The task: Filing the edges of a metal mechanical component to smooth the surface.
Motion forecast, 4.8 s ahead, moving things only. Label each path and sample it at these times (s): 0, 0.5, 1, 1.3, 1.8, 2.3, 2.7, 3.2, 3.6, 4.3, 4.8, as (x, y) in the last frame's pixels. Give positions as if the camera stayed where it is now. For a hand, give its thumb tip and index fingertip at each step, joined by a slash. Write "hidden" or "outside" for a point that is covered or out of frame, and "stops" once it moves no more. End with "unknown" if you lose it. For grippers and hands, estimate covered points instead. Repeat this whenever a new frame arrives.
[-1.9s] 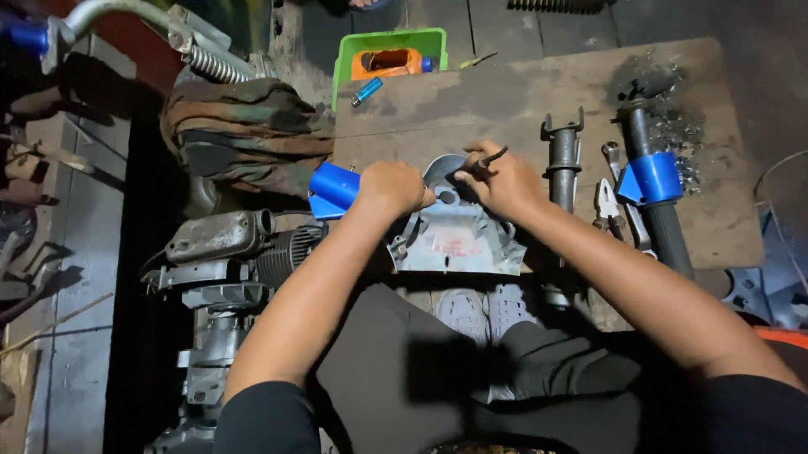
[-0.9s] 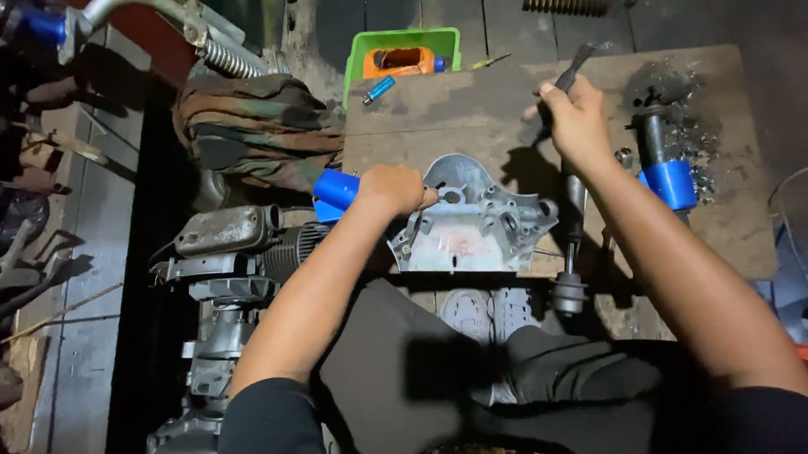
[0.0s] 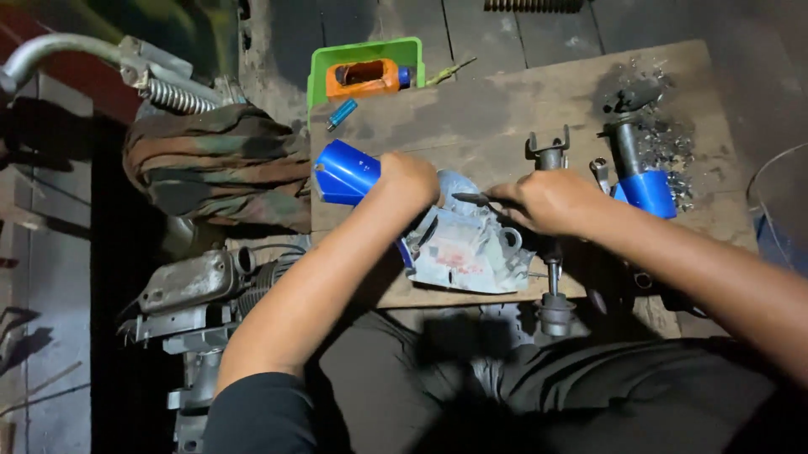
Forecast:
flat metal file: (497, 203) (496, 207) (493, 187) (495, 192) (496, 191) (495, 187) (497, 192) (495, 183) (495, 185) (507, 204) (497, 222)
right hand: (513, 212)/(498, 196) (518, 218)/(496, 201) (524, 194)/(496, 184) (520, 198)/(494, 192) (521, 201)/(497, 190) (520, 193)/(497, 182) (519, 201)/(499, 189) (519, 192)/(502, 183) (518, 196)/(507, 188) (519, 218)/(513, 204) (492, 230)/(490, 216)

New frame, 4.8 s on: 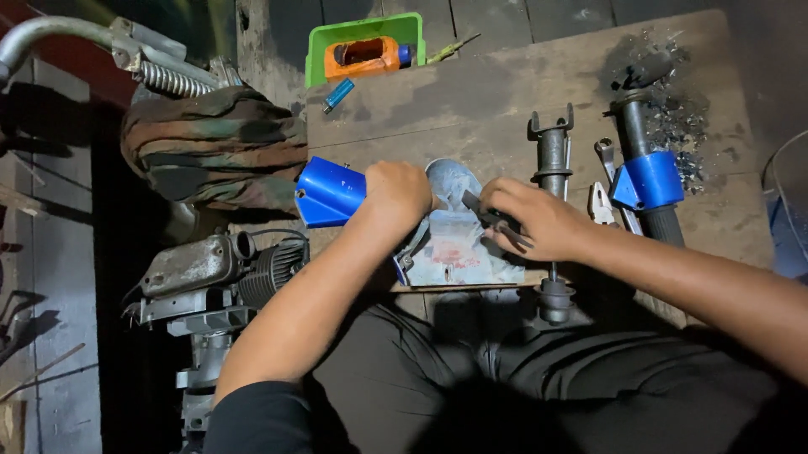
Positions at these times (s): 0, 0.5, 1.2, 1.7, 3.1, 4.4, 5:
flat metal file: (494, 221) (497, 227) (500, 213) (497, 214) (505, 207) (506, 192) (509, 193)
right hand: (488, 229)/(487, 214) (486, 230)/(493, 223) (494, 215)/(502, 216) (490, 222)/(499, 215) (502, 206)/(497, 207) (501, 198)/(476, 185) (503, 198)/(480, 194)

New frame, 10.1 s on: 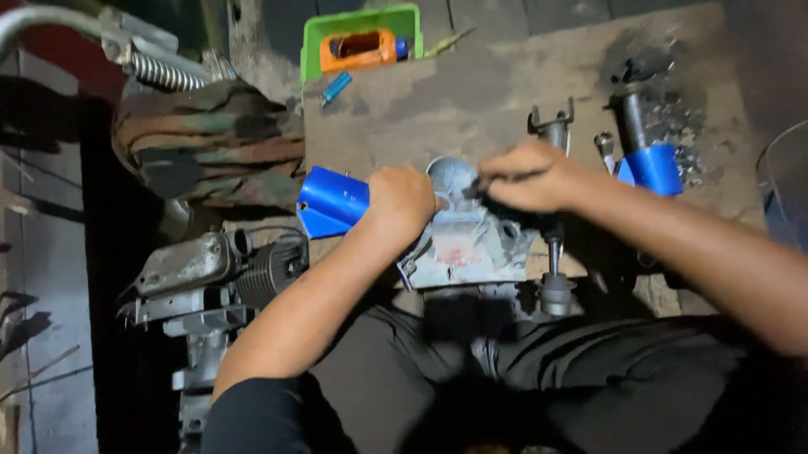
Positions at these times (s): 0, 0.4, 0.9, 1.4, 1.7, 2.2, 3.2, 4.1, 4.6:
flat metal file: (501, 182) (501, 178) (495, 186) (496, 179) (495, 179) (493, 166) (498, 172) (489, 189) (490, 178)
right hand: (493, 191)/(476, 180) (491, 189)/(476, 177) (488, 197)/(471, 184) (488, 191)/(480, 184) (489, 191)/(477, 179) (482, 175)/(476, 168) (488, 180)/(477, 175) (479, 203)/(469, 198) (484, 189)/(475, 182)

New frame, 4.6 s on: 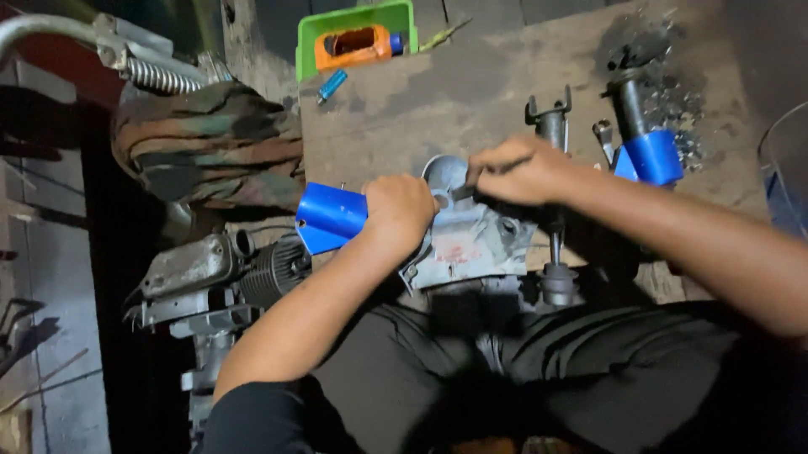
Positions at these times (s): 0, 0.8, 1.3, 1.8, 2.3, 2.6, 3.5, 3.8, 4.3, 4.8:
flat metal file: (487, 174) (491, 176) (488, 189) (493, 188) (496, 192) (494, 189) (494, 172) (495, 167) (493, 161) (480, 172)
right hand: (481, 186)/(472, 179) (484, 185)/(475, 182) (479, 198)/(468, 195) (480, 194)/(473, 190) (483, 199)/(474, 195) (484, 196)/(476, 192) (484, 176)/(488, 176) (483, 172)/(493, 168) (479, 169)/(492, 161) (463, 183)/(476, 179)

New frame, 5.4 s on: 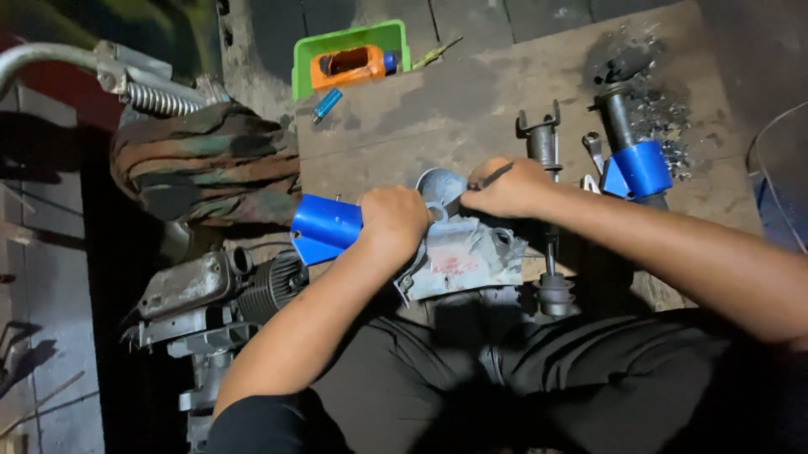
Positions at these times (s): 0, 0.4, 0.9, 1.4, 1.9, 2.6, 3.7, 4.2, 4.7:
flat metal file: (478, 187) (484, 181) (531, 137) (486, 195) (483, 178) (487, 179) (484, 186) (496, 148) (479, 180)
right hand: (457, 199)/(474, 193) (473, 193)/(489, 187) (546, 107)/(531, 130) (487, 195)/(478, 200) (488, 170)/(479, 177) (498, 171)/(485, 181) (491, 185)/(479, 190) (501, 155)/(488, 152) (467, 177)/(465, 178)

